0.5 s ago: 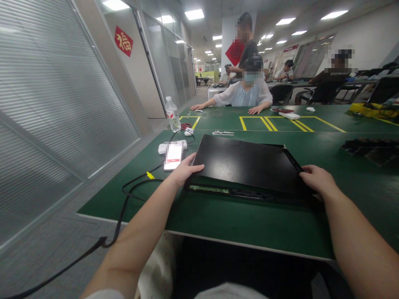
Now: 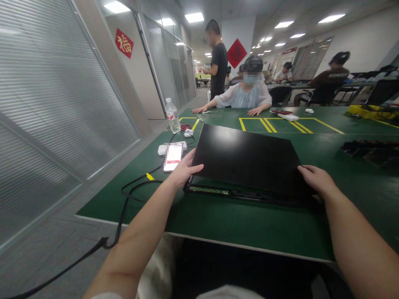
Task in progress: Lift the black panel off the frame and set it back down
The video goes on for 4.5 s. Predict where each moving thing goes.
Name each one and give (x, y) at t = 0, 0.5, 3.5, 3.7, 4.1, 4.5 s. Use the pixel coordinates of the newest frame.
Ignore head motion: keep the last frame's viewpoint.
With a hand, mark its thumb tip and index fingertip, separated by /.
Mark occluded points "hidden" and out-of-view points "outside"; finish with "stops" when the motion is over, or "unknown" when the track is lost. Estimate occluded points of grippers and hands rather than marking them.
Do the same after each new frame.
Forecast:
flat black panel: (247, 157) (255, 154) (331, 156) (331, 156) (325, 148) (291, 146)
left hand: (207, 168)/(204, 149) (200, 163)/(200, 148) (214, 199)/(214, 174) (212, 199)/(214, 174) (214, 181)/(213, 166) (202, 158)/(201, 154)
right hand: (296, 167)/(298, 169) (315, 156)/(301, 157) (330, 173)/(339, 169) (328, 172)/(336, 167) (333, 165)/(343, 163) (338, 165)/(344, 160)

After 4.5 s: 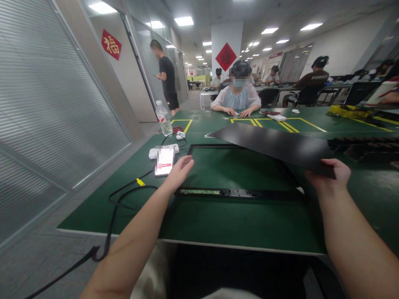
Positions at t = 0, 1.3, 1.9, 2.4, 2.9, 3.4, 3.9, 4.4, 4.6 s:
flat black panel: (279, 145) (232, 157) (231, 157) (232, 159) (233, 160) stops
left hand: (194, 160)/(193, 157) (174, 155)/(177, 147) (183, 159)/(186, 148) (185, 161)/(188, 150) (187, 162)/(189, 151) (189, 163)/(189, 152) stops
right hand: (321, 161)/(326, 157) (290, 167)/(284, 161) (294, 164)/(292, 160) (291, 163)/(291, 162) stops

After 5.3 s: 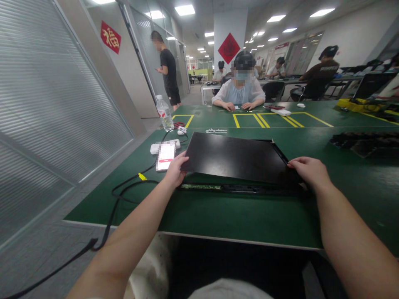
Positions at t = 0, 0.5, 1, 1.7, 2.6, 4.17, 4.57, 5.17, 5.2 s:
left hand: (190, 159)/(192, 150) (190, 159)/(192, 150) (189, 159)/(191, 149) (188, 160)/(190, 149) (190, 164)/(190, 155) (189, 167)/(191, 164) (189, 168)/(190, 163) (197, 175)/(197, 165) (198, 176)/(198, 165)

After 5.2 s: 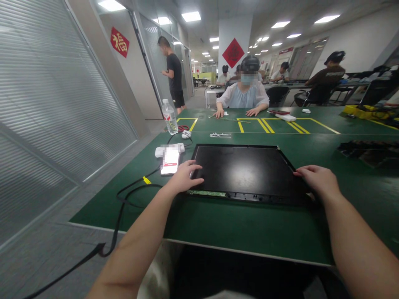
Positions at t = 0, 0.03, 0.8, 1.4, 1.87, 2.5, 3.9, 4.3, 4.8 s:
left hand: (202, 180)/(202, 169) (202, 181)/(202, 170) (201, 189)/(201, 181) (197, 188)/(199, 185) (199, 183)/(197, 181) (190, 175)/(189, 173) (188, 171)/(192, 167) (191, 163)/(190, 157) (193, 168)/(189, 157)

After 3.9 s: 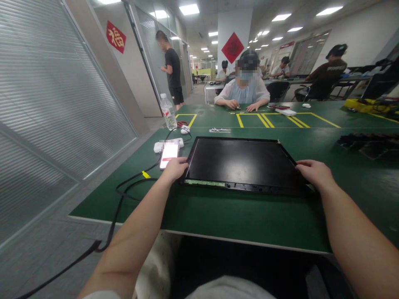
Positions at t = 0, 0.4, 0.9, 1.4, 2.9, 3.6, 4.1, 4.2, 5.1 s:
left hand: (186, 165)/(191, 162) (190, 157)/(189, 152) (192, 162)/(188, 151) (192, 162)/(188, 151) (196, 160)/(195, 152) (200, 162)/(195, 159) (201, 165)/(197, 162) (201, 165)/(197, 162) (201, 162)/(196, 156)

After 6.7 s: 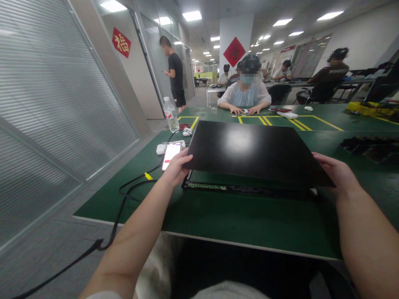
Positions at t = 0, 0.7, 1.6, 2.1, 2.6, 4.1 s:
flat black panel: (251, 150) (283, 148) (315, 151) (334, 153) (328, 153) hidden
left hand: (196, 158)/(199, 146) (200, 165)/(200, 161) (203, 177)/(203, 169) (202, 177)/(203, 169) (202, 177)/(203, 169) (201, 172)/(203, 165)
right hand: (309, 160)/(307, 157) (332, 159)/(336, 154) unknown

